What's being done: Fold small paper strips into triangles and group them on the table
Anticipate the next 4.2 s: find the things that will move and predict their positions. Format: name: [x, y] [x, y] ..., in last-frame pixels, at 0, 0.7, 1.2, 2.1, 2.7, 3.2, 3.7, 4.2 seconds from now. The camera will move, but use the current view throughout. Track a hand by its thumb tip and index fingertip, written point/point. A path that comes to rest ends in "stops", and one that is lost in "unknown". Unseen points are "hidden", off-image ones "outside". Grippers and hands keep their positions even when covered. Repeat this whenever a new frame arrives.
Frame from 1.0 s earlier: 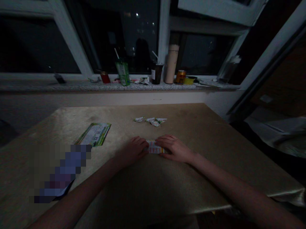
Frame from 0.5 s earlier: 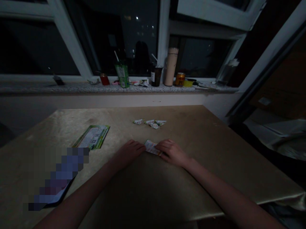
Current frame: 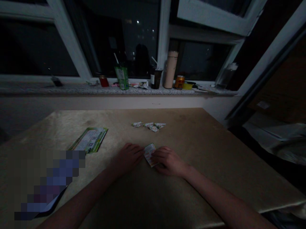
left hand: [143, 157]/[146, 154] [149, 165]/[152, 159] [151, 159]/[152, 158] [150, 158]/[148, 158] [159, 184]/[160, 159] [158, 185]/[158, 157] stops
right hand: [156, 167]/[151, 162] [153, 158]/[154, 162] [154, 161]/[156, 160] [156, 151]/[163, 158] [155, 150]/[162, 156] [157, 152]/[158, 152] [157, 152]/[152, 152] [157, 152]/[153, 152]

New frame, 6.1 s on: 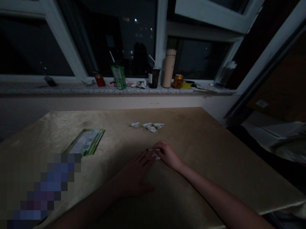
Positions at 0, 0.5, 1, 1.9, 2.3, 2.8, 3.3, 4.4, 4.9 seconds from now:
left hand: [154, 189]/[158, 158] [153, 190]/[158, 159] [154, 189]/[159, 159] [153, 188]/[158, 161] [153, 188]/[158, 160] [153, 188]/[158, 160] [153, 189]/[158, 159] [149, 157]/[145, 155] [149, 158]/[146, 156]
right hand: [156, 151]/[153, 151] [157, 151]/[159, 150] [160, 155]/[160, 150] [160, 159]/[161, 156] [159, 160]/[161, 155] [160, 161]/[160, 157] stops

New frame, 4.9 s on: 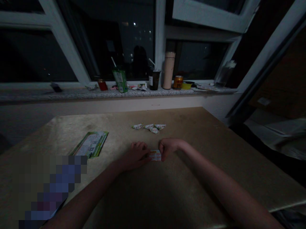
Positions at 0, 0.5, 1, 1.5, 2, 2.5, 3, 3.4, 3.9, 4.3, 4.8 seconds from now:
left hand: [152, 159]/[149, 156] [153, 160]/[148, 157] [153, 160]/[148, 157] [157, 159]/[148, 158] [151, 176]/[157, 159] [151, 183]/[156, 161] [149, 183]/[154, 161] [147, 181]/[154, 161] [144, 178]/[152, 161] [145, 180]/[153, 160] unknown
right hand: [162, 163]/[161, 158] [162, 162]/[161, 157] [159, 162]/[159, 159] [157, 162]/[160, 159] [158, 162]/[160, 158] [158, 162]/[158, 157] [157, 161]/[158, 158] [153, 161]/[159, 156] [154, 160]/[159, 157] [152, 160]/[159, 158] [155, 160]/[159, 158]

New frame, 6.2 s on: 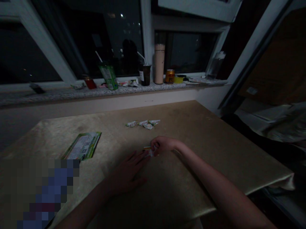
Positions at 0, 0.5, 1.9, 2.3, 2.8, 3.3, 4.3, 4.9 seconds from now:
left hand: [146, 179]/[152, 157] [142, 176]/[148, 158] [138, 165]/[142, 150] [138, 166]/[144, 150] [140, 167]/[148, 156] [142, 171]/[148, 158] [148, 182]/[151, 158] [146, 182]/[151, 157]
right hand: [155, 157]/[153, 152] [159, 157]/[154, 153] [150, 154]/[143, 147] [149, 152]/[143, 147] [156, 154]/[150, 148] [160, 157]/[155, 150] [157, 158]/[156, 156] [152, 151]/[154, 149]

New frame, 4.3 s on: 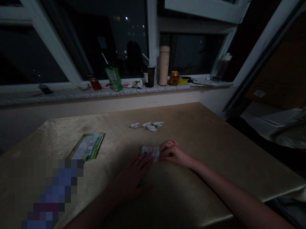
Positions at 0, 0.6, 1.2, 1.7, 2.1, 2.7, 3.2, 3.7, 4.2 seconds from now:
right hand: [160, 161]/[159, 159] [155, 153]/[157, 152] [151, 152]/[158, 151] [155, 151]/[158, 151] [154, 151]/[157, 151] [153, 151]/[157, 151] [153, 151]/[156, 151] [154, 150]/[156, 148] [157, 167]/[153, 158]

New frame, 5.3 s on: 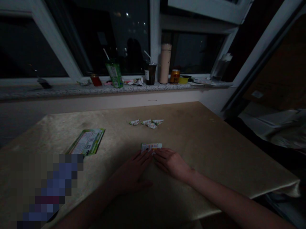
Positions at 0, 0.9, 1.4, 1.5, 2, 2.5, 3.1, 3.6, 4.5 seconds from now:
right hand: [156, 163]/[152, 158] [158, 157]/[153, 155] [160, 156]/[155, 153] [162, 154]/[156, 151] [161, 156]/[157, 148] [159, 166]/[153, 158] [159, 164]/[154, 156] [160, 161]/[155, 154] [162, 155]/[158, 151]

